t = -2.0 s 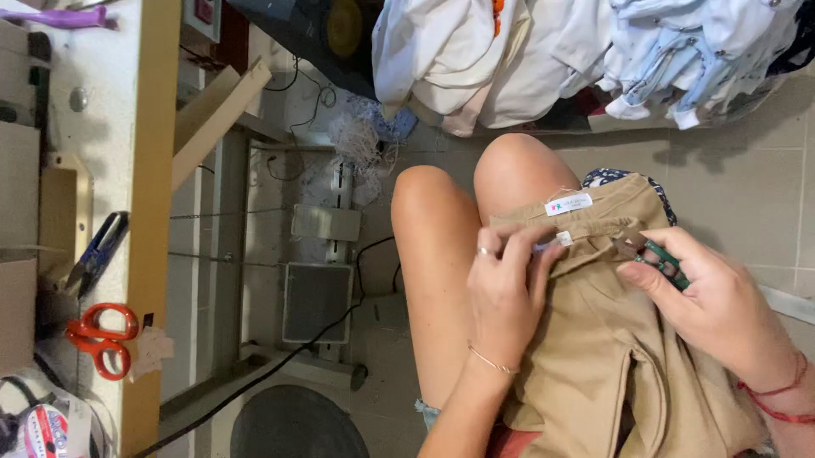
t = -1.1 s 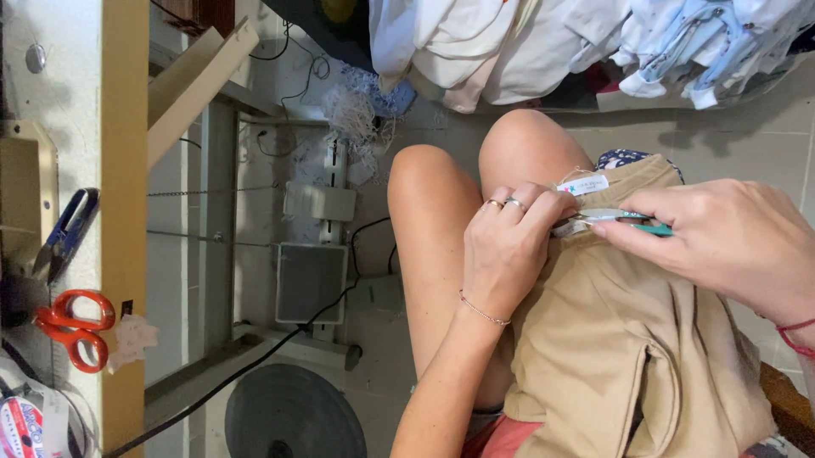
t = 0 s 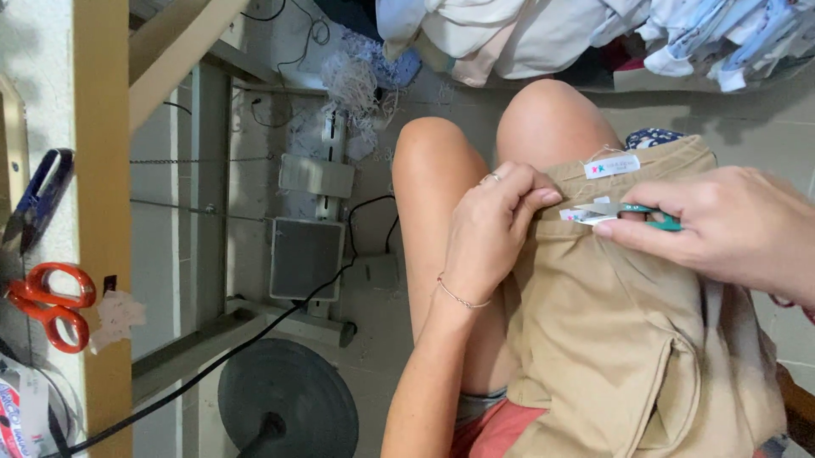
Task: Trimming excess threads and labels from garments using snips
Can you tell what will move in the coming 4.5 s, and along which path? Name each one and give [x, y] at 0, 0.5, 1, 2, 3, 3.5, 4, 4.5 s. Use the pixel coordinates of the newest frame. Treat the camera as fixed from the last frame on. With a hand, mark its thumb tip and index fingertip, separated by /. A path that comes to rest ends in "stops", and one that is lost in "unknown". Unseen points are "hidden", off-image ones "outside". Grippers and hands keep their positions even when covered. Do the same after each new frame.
green thread snips: [630, 214] [607, 201] [600, 203] hidden [703, 262] [687, 256] [643, 248] [637, 246]
tan baby pants: [627, 333] [623, 331] [620, 331] [649, 305] [665, 328] [663, 328] [647, 321] [646, 321]
loose tan thread: hidden hidden hidden hidden [638, 210] [638, 209] [620, 211] [615, 213]
left hand: [548, 189]/[548, 198] [553, 187]/[542, 198] [552, 189]/[543, 198] [601, 223]/[616, 236] [630, 242]/[636, 241] [623, 235]/[623, 240] [582, 227]/[583, 236] [586, 234]/[584, 244]
right hand: [608, 230]/[647, 231] [580, 217]/[627, 203] [580, 219]/[592, 197] [731, 257]/[722, 238] [674, 280]/[689, 261] [668, 263]/[710, 276] [623, 253]/[694, 276] [618, 246]/[681, 270]

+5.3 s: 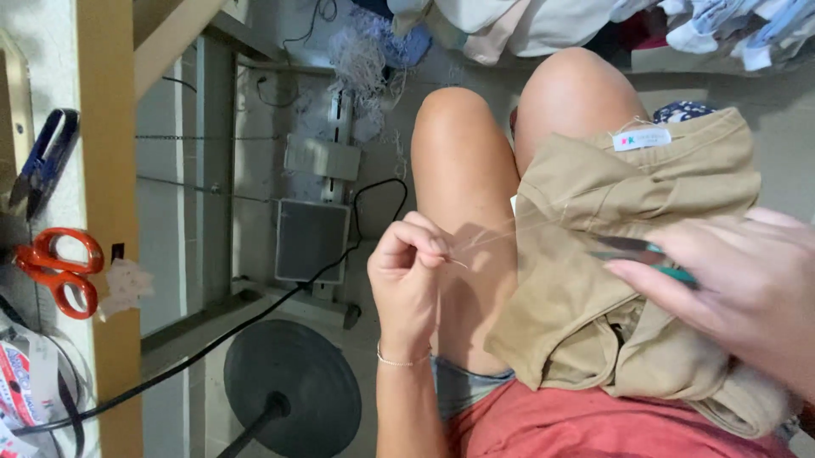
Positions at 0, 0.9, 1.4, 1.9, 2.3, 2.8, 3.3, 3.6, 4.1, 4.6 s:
green thread snips: [649, 257] [719, 270] [737, 221] [753, 176] [765, 143] [724, 134] [734, 130] [677, 149] [652, 148] [679, 138]
tan baby pants: [624, 293] [638, 281] [735, 116] outside stops
tan baby pants: [688, 142] [688, 142] [688, 142] [688, 142] [685, 267] [699, 253] [692, 257] [685, 256] [674, 257] [664, 261]
left hand: [438, 248]/[437, 255] [327, 269]/[324, 266] [357, 247]/[347, 236] [567, 157]/[565, 152] [646, 115]/[643, 120] [668, 97]/[659, 105] [614, 106]/[620, 102] [625, 82]/[618, 99] [633, 70]/[625, 91] [611, 134]/[612, 128]
right hand: [617, 270]/[672, 267] [644, 260]/[713, 248] unknown

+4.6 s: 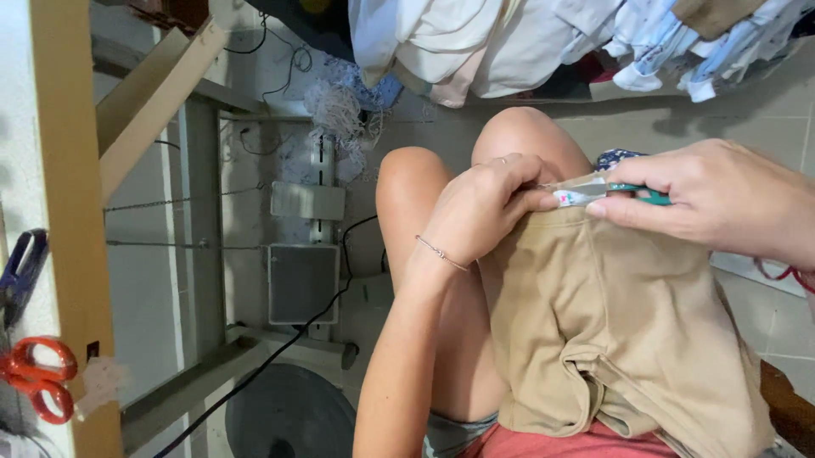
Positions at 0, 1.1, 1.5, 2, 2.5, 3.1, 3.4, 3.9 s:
green thread snips: [618, 191] [595, 175] [651, 120] [718, 287] [686, 312] [690, 338] [677, 334] [666, 329]
tan baby pants: [611, 318] [596, 311] [597, 307] [637, 329] [658, 376] [661, 356] [661, 350] [656, 349]
left hand: [551, 197]/[552, 189] [548, 169]/[535, 182] [545, 161]/[530, 185] [612, 293]/[608, 283] [656, 341]/[625, 313] [632, 306]/[612, 307] [630, 307]/[611, 306] [633, 306]/[616, 312]
right hand: [603, 211]/[620, 206] [572, 200]/[603, 196] [607, 144]/[625, 148] [662, 299]/[675, 278] [650, 329]/[668, 296] [664, 342]/[694, 334] [655, 329]/[686, 334] [652, 326]/[679, 338]

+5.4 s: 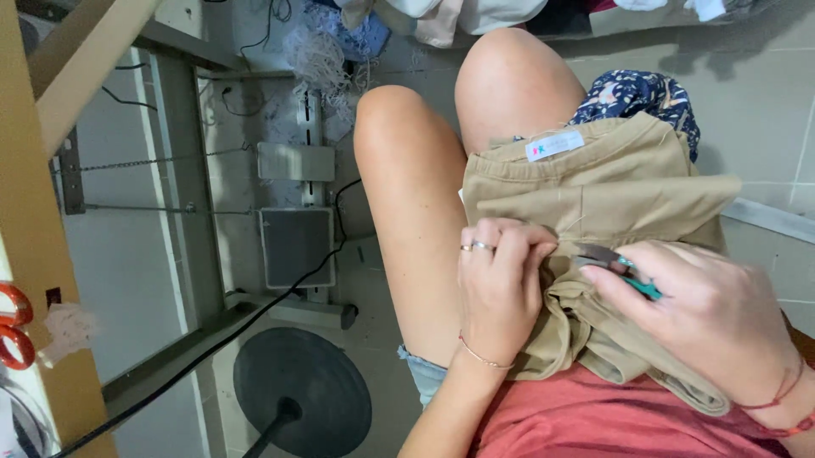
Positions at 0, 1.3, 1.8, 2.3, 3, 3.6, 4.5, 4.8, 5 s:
green thread snips: [618, 268] [605, 261] [612, 249] [691, 193] [713, 201] [693, 207] [690, 251] stops
tan baby pants: [599, 274] [584, 280] [580, 279] [586, 281] [599, 280] [582, 300] [658, 264] [698, 249] [706, 249]
loose tan thread: hidden [561, 215] [558, 215] [547, 250] [350, 238] hidden hidden hidden hidden
left hand: [538, 239]/[544, 242] [541, 249]/[534, 249] [517, 251]/[515, 250] [422, 246]/[435, 251] [297, 253]/[309, 259] [557, 245]/[536, 245] [612, 235]/[610, 244] [636, 235]/[614, 246] [632, 233]/[613, 250]
right hand: [597, 274]/[633, 269] [585, 261]/[649, 287] [591, 259]/[644, 268] [628, 197]/[668, 212] [641, 192]/[709, 225] [625, 203]/[701, 234] [663, 265]/[674, 240] [674, 269]/[688, 249] [667, 261]/[683, 248]

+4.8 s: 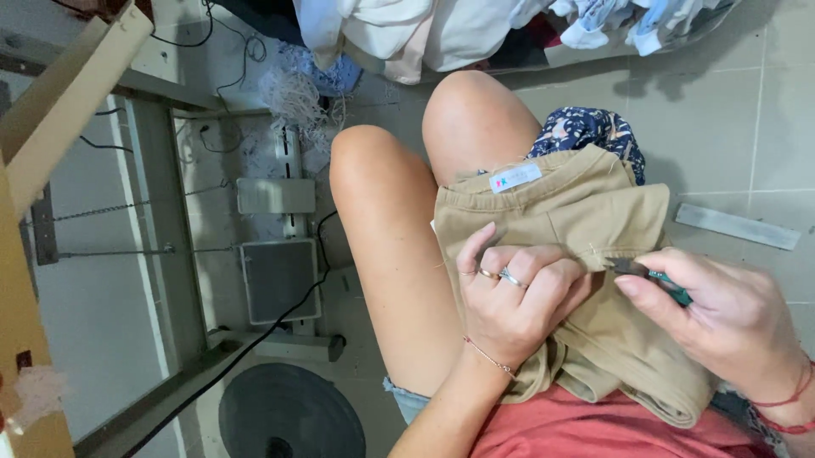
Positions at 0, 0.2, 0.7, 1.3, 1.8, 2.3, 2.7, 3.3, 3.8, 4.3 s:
green thread snips: [649, 275] [644, 272] [645, 271] [686, 262] [650, 224] [618, 190] [595, 165] [574, 159] [571, 159] [592, 157]
tan baby pants: [599, 290] [599, 290] [598, 290] [606, 289] [634, 117] outside stops
tan baby pants: [567, 170] [567, 170] [567, 170] [567, 170] [567, 170] [584, 270] [585, 274] [582, 276] [580, 277] [562, 272]
left hand: [587, 259]/[570, 269] [584, 257]/[569, 273] [582, 258]/[570, 272] [586, 260]/[579, 268] [402, 183]/[400, 175] [528, 161]/[514, 159] [510, 145]/[489, 158] [493, 135]/[496, 150] [503, 139]/[497, 150] [454, 131]/[458, 145]
right hand: [631, 285]/[641, 266] [623, 279]/[635, 265] [624, 280]/[638, 265] [622, 284]/[669, 263] unknown

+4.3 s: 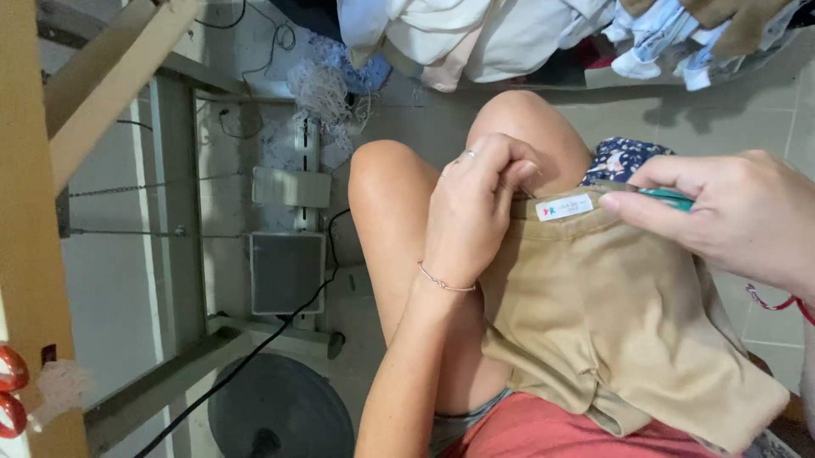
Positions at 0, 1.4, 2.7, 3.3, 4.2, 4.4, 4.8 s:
green thread snips: [656, 197] [593, 205] [792, 334] [699, 340] [682, 366] [667, 359] [651, 349]
tan baby pants: [611, 312] [606, 319] [649, 349] [643, 379] [634, 356] stops
left hand: [522, 158]/[524, 173] [539, 173]/[540, 184] [610, 372]/[606, 372] [628, 367]/[612, 338] [615, 338]/[599, 328] [597, 323]/[591, 331] [598, 324]/[596, 335]
right hand: [615, 200]/[634, 214] [569, 219]/[598, 219] [715, 314]/[770, 352] [640, 341]/[676, 342] [659, 381]/[672, 359] [646, 375]/[661, 353] [638, 347]/[658, 347]

